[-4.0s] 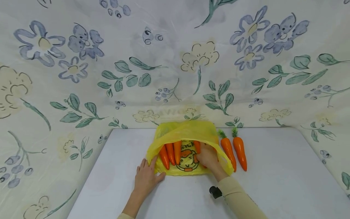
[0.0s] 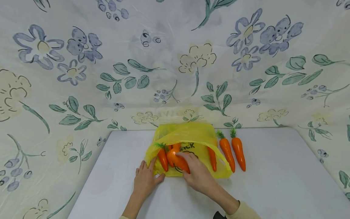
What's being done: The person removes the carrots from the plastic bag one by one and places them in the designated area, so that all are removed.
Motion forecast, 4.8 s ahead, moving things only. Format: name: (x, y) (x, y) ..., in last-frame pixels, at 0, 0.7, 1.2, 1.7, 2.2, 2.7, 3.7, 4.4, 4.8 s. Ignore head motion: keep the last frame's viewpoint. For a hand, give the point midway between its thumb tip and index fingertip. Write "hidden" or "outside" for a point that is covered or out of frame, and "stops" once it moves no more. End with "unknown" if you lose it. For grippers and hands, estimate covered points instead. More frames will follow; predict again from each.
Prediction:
orange toy carrot with green top: (178, 161) (187, 152) (195, 138) (225, 124) (238, 131) (250, 139) (250, 147) (247, 150) (247, 150)
right hand: (171, 162) (178, 152) (187, 139) (216, 124) (228, 131) (239, 137) (239, 146) stops

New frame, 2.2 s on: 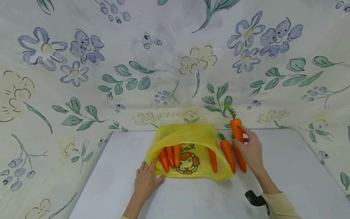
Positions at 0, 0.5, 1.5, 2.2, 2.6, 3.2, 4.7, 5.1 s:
orange toy carrot with green top: (238, 132) (251, 140) (250, 148) (248, 151) stops
right hand: (228, 132) (240, 138) (240, 148) (238, 148) (239, 149) (240, 147) (229, 139) (223, 139)

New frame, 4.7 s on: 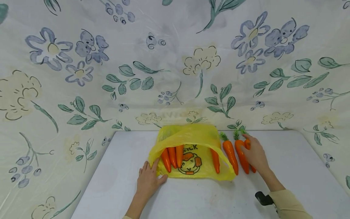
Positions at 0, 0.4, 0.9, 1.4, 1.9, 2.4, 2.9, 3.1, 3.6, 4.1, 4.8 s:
right hand: (232, 140) (226, 140) (218, 139) (211, 138) (204, 138) (198, 139) (195, 142) (193, 144) (183, 155) (178, 161) (190, 157)

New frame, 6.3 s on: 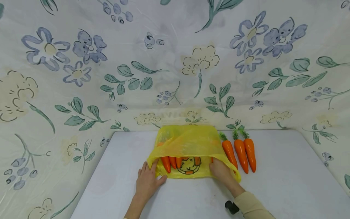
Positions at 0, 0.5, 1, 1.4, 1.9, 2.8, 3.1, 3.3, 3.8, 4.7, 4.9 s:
orange toy carrot with green top: (213, 159) (212, 159) (212, 159) (212, 159) (209, 158) (202, 161) (198, 164) (197, 165) (188, 172) (179, 177) (181, 174)
right hand: (202, 158) (203, 159) (202, 157) (202, 157) (201, 156) (193, 161) (191, 165) (189, 167) (182, 175) (175, 179) (176, 175)

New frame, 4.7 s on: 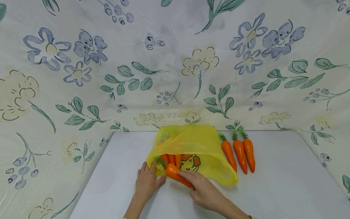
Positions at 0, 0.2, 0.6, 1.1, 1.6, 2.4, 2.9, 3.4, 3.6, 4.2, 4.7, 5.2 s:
orange toy carrot with green top: (179, 176) (181, 172) (191, 159) (206, 146) (224, 137) (252, 143) (258, 147) (257, 150) (256, 151) stops
right hand: (175, 179) (176, 175) (186, 163) (201, 151) (217, 142) (245, 146) (249, 150) (248, 153) (247, 155) (244, 157) (244, 156) (244, 153)

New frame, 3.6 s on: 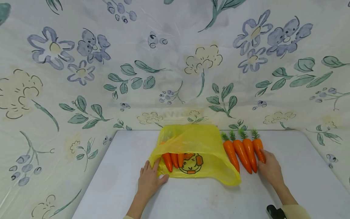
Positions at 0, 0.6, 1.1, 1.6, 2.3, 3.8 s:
right hand: (250, 155) (248, 157) (248, 156) (248, 153) (235, 144) (184, 167)

